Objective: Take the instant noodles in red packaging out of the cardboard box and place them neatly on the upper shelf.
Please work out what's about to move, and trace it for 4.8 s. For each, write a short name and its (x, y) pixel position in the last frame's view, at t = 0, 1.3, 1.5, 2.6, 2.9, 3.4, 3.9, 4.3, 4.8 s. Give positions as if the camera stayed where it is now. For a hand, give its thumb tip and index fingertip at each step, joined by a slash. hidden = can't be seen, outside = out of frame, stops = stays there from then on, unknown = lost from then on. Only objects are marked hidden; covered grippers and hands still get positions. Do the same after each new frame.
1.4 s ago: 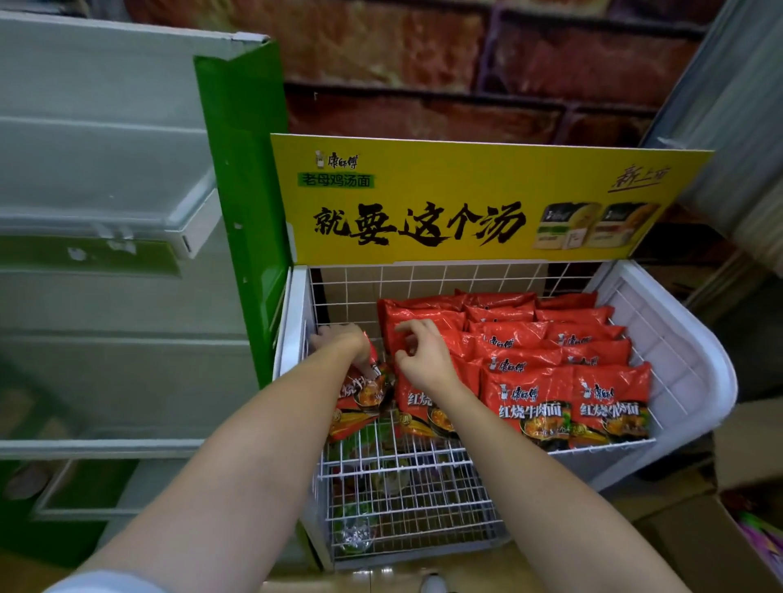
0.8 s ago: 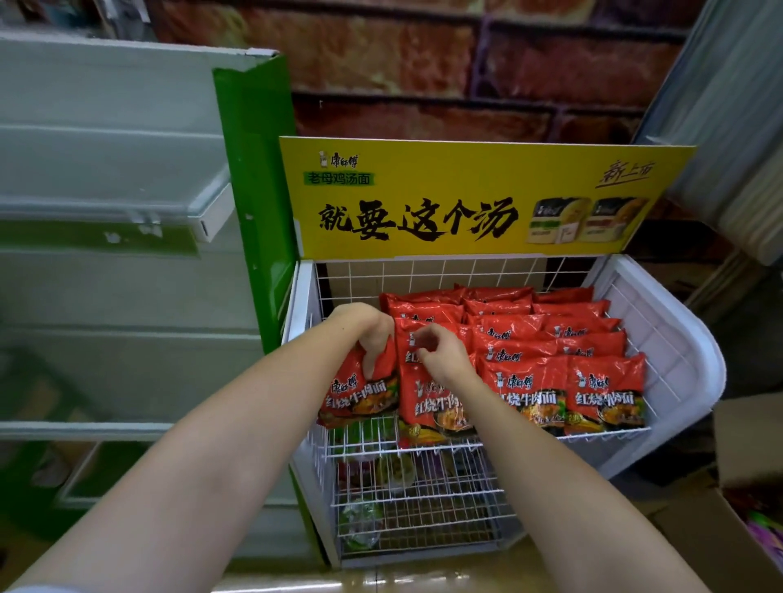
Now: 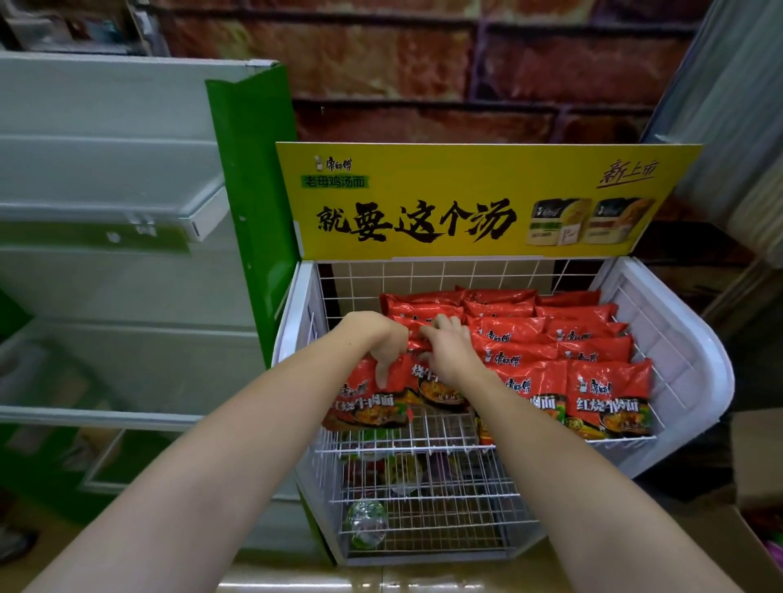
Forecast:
red instant noodle packet: (369, 395) (432, 405) (429, 404) (356, 407) stops
small bunch of red noodle packets: (428, 361) (430, 337) (424, 332) (395, 347) (375, 339) (367, 335) (369, 340) stops
red instant noodle packet: (422, 298) (422, 298) (422, 298) (422, 298) (422, 298) (411, 314) (407, 314) (361, 301) (366, 300)
left hand: (383, 389)/(386, 364) (413, 394)/(417, 339) (413, 392)/(416, 335) (338, 379)/(348, 341) (340, 380)/(346, 334) (359, 370)/(348, 335) (367, 359)/(357, 306) (365, 354)/(357, 320) (350, 355)/(361, 299)
right hand: (418, 352)/(418, 330) (461, 335)/(461, 317) (438, 335)/(438, 305) (388, 345)/(401, 324) (366, 332)/(379, 309) (404, 301)/(404, 285) (404, 310)/(413, 300) (365, 300)/(366, 302) (410, 304)/(421, 308)

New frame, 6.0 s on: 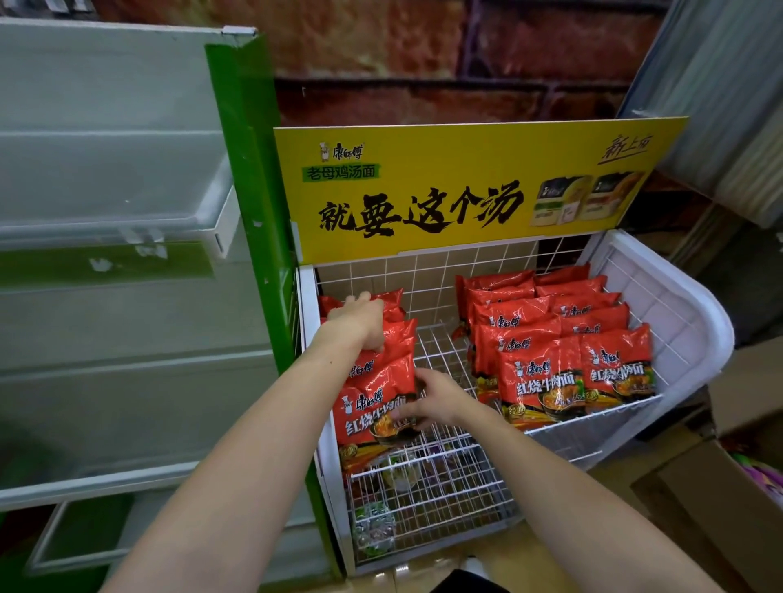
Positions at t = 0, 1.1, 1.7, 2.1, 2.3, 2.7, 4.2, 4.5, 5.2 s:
row of red noodle packets: (520, 347) (520, 347) (520, 347) (520, 347) (550, 340) (565, 341) (551, 338) (541, 331) (538, 329)
left hand: (381, 352)/(379, 304) (399, 346)/(393, 321) (378, 379)/(392, 322) (457, 339)/(455, 322) (509, 353)/(501, 322) (529, 373)/(514, 316) (490, 369)/(476, 342) (487, 371)/(464, 346) (488, 329)/(454, 305)
right hand: (391, 417)/(399, 382) (368, 420)/(363, 421) (409, 406)/(408, 388) (503, 338)/(496, 327) (530, 331)/(523, 318) (543, 315)/(534, 301) (492, 325)/(476, 295) (475, 318)/(459, 296) (522, 280)/(510, 286)

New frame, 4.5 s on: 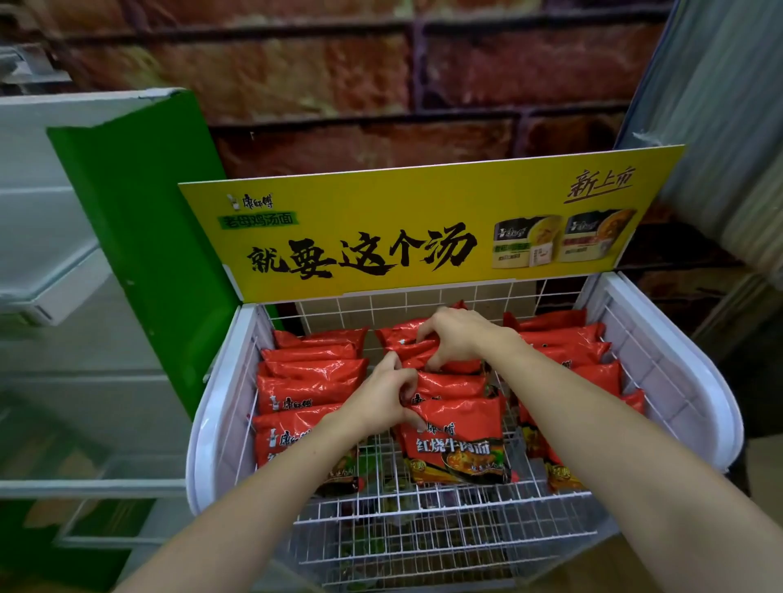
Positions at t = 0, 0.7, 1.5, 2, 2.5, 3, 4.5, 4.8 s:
left hand: (427, 429)/(406, 398) (430, 383)/(402, 351) (399, 354)/(425, 368) (389, 352)/(412, 353) (393, 340)/(425, 357) (401, 373)/(429, 386) (405, 390)/(420, 400) (407, 387)/(416, 397)
right hand: (425, 367)/(416, 339) (484, 327)/(477, 332) (479, 354)/(468, 358) (481, 337)/(472, 346) (484, 332)/(470, 343) (487, 358)/(473, 366) (494, 374)/(468, 389) (494, 375)/(469, 389)

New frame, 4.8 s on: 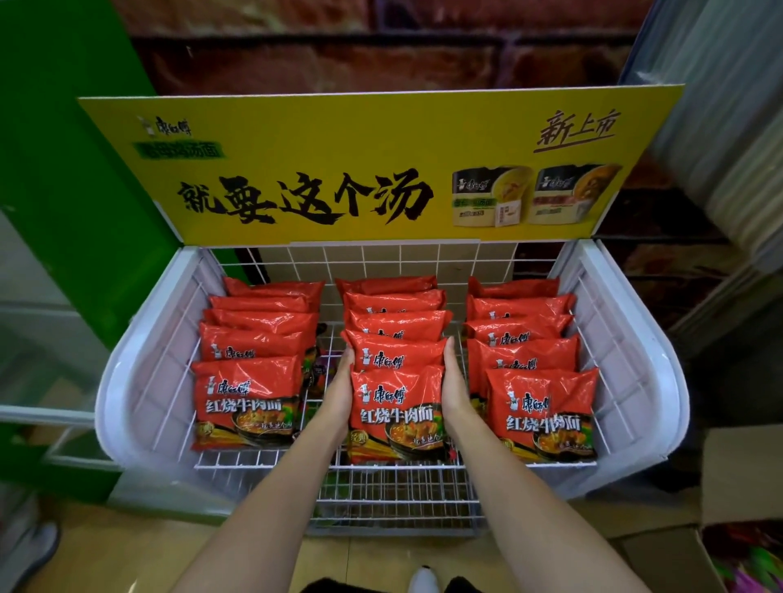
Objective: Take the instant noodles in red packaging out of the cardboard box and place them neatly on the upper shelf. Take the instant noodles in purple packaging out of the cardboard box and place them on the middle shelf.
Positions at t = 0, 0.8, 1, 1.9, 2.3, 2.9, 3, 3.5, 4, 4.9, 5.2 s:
left hand: (355, 346)/(370, 358) (336, 367)/(339, 372) (344, 386)/(343, 396) (597, 559)/(601, 553) outside outside outside outside outside outside outside
right hand: (448, 341)/(425, 353) (445, 368)/(435, 373) (441, 398)/(453, 392) outside outside outside outside outside outside outside outside

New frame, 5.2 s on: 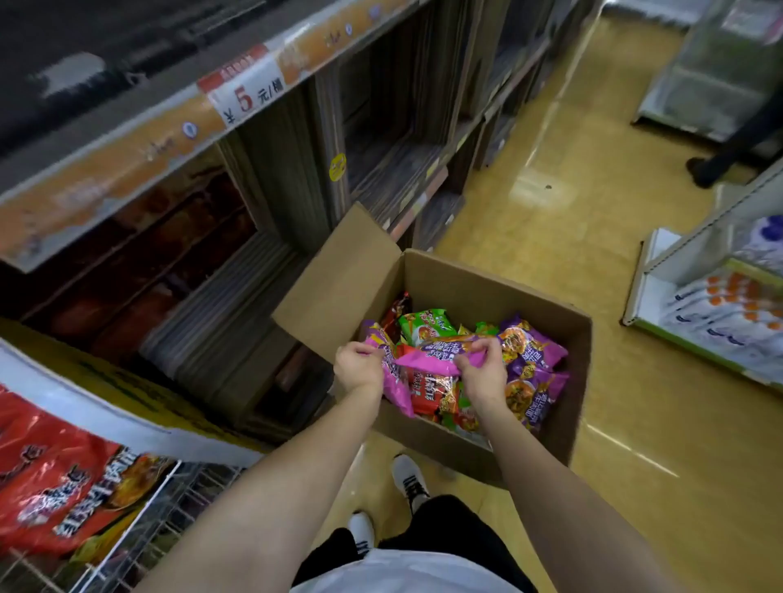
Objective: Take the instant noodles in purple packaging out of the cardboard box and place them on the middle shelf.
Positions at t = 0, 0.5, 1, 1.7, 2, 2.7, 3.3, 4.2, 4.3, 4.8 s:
purple instant noodle packet: (389, 367) (387, 381) (388, 421) (271, 576) outside outside outside outside outside (90, 586)
purple instant noodle packet: (440, 357) (458, 369) (465, 388) (345, 481) (295, 549) outside (256, 552) (171, 529) (160, 523) (139, 498)
left hand: (384, 347)/(378, 352) (382, 366)/(363, 354) (366, 398)/(371, 395) (229, 555)/(242, 549) outside outside outside outside (81, 582)/(88, 570) (52, 566)/(71, 564)
right hand: (459, 358)/(468, 351) (476, 371)/(521, 346) (494, 378)/(495, 405) (347, 473)/(345, 483) (292, 544)/(286, 551) (258, 584)/outside (238, 533)/(251, 556) (178, 517)/(179, 530) (172, 509)/(169, 525) (158, 496)/(154, 509)

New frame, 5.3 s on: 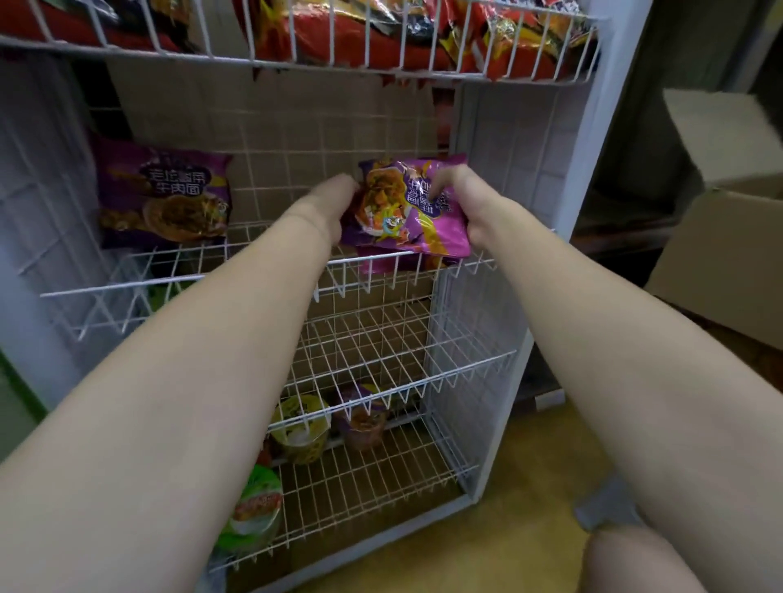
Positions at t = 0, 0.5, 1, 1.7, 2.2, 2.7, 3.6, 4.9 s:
purple instant noodle packet: (355, 226) (376, 231) (339, 208) (318, 196) (298, 194) (285, 186) (287, 185) (277, 180)
purple instant noodle packet: (410, 208) (414, 193) (392, 169) (384, 147) (385, 140) (362, 177) (357, 188) (354, 189)
left hand: (356, 196)/(372, 203) (352, 195)/(366, 202) (327, 190)/(325, 186) (309, 183)/(300, 182) (276, 178)/(267, 166) (273, 165)/(258, 139) (283, 185)/(265, 137) (270, 210)/(269, 128)
right hand: (426, 198)/(422, 197) (422, 184)/(423, 188) (397, 170)/(432, 168) (406, 123)/(416, 140) (412, 115)/(431, 127) (392, 136)/(395, 134) (369, 190)/(391, 144) (319, 226)/(330, 139)

